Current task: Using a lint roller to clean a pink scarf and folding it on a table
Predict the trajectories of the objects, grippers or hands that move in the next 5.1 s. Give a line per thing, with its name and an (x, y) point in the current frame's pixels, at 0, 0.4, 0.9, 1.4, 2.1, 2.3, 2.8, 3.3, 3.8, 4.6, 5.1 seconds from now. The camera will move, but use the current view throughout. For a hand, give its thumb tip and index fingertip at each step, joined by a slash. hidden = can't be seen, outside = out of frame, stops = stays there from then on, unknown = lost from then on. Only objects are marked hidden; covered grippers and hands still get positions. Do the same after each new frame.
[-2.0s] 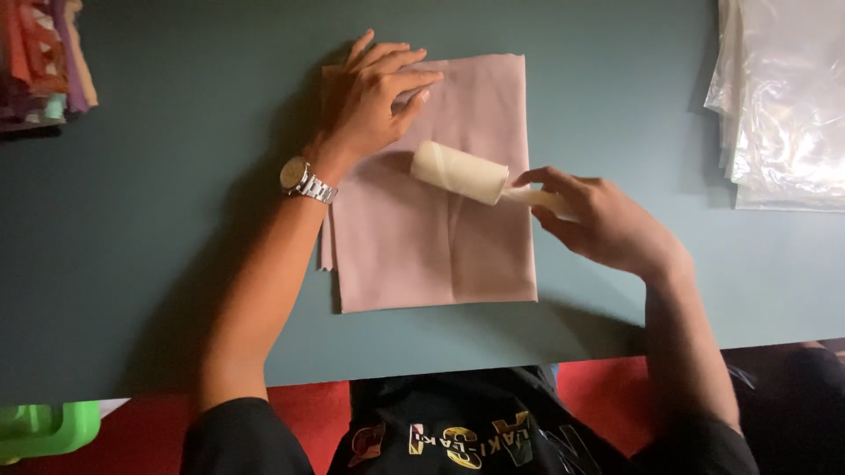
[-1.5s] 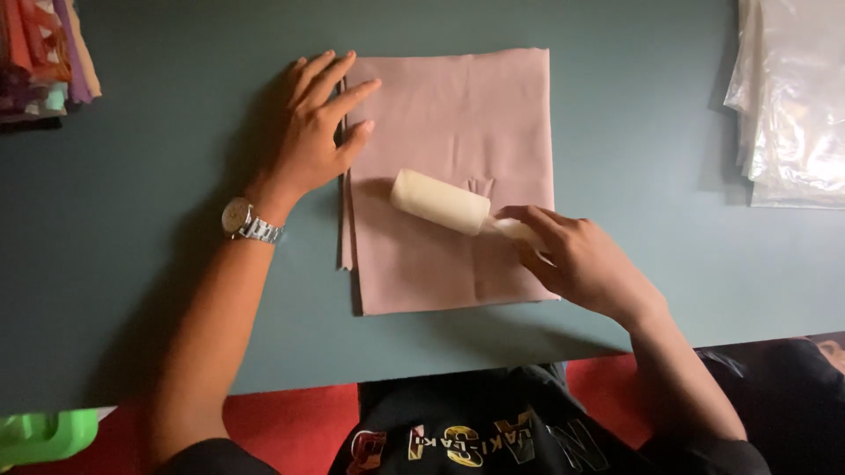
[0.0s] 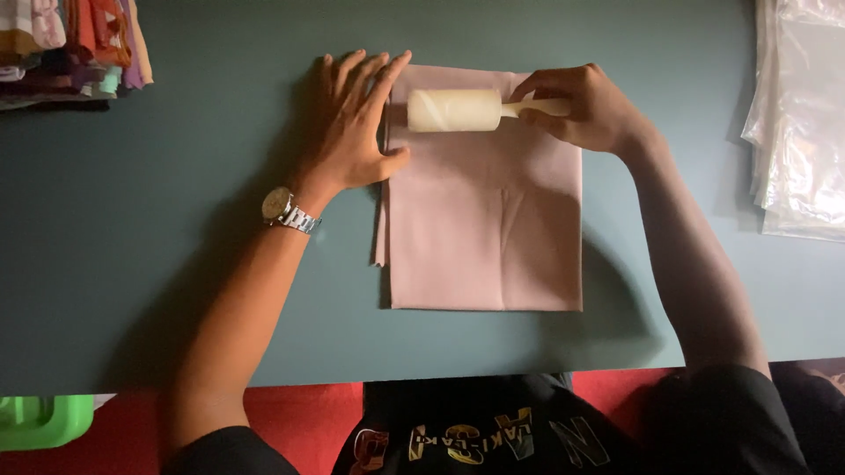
cream lint roller: (470, 110) (469, 88) (455, 206) (467, 311) (522, 242) (525, 300) (549, 197) (559, 120) (527, 112) (492, 84) (472, 76)
left hand: (400, 152)/(408, 59) (395, 152)/(413, 66) (380, 111)/(408, 77) (382, 110)/(408, 71) (401, 105)/(408, 72) (403, 106)/(408, 74) (447, 189)/(419, 76) (432, 258)/(410, 145) (429, 260)/(399, 144) (430, 262)/(391, 144) (426, 259)/(388, 145)
right hand: (524, 107)/(514, 99) (537, 100)/(516, 86) (522, 208)/(496, 198) (538, 286)/(503, 281) (582, 266)/(559, 250) (588, 301)/(567, 283) (610, 228)/(594, 209) (619, 132)/(609, 118) (584, 132)/(584, 119) (541, 122)/(535, 104) (523, 110)/(527, 89)

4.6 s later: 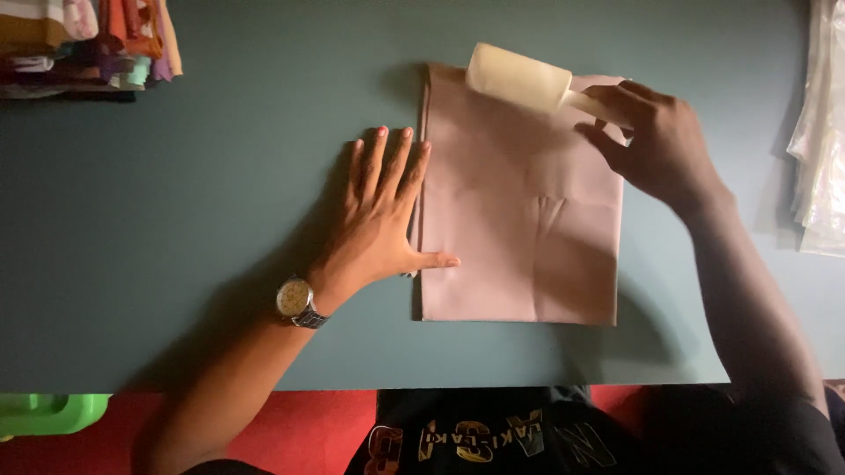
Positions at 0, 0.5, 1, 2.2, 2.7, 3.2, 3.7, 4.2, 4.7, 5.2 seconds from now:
cream lint roller: (533, 83) (513, 74) (507, 209) (567, 279) (603, 341) (619, 327) (662, 124) (641, 129) (602, 177) (724, 156)
left hand: (459, 267)/(426, 145) (456, 263)/(423, 145) (403, 183)/(437, 142) (435, 191)/(447, 147) (441, 192)/(450, 145) (452, 200)/(457, 148) (500, 297)/(518, 223) (500, 299)/(515, 222) (489, 243)/(490, 180) (483, 227)/(481, 188)
right hand: (583, 126)/(578, 107) (564, 113)/(571, 90) (568, 240)/(551, 222) (643, 311)/(600, 295) (699, 324)/(650, 318) (678, 334)/(652, 310) (702, 171)/(696, 158) (691, 145)/(687, 133) (658, 208)/(651, 187) (733, 227)/(732, 215)

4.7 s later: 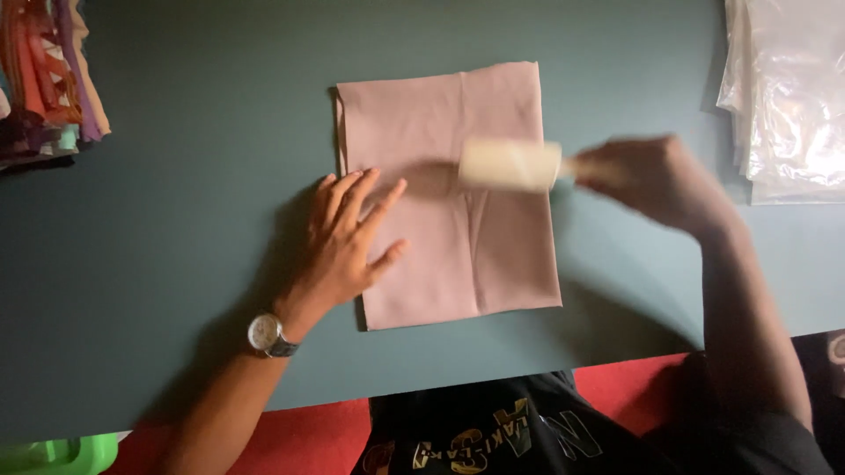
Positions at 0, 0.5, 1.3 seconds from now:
cream lint roller: (526, 165) (644, 126) (675, 141)
left hand: (407, 245)/(405, 185) (403, 231)/(397, 193) (444, 303)/(441, 265)
right hand: (587, 187)/(576, 168) (669, 196)/(668, 183) (636, 206)/(672, 184)

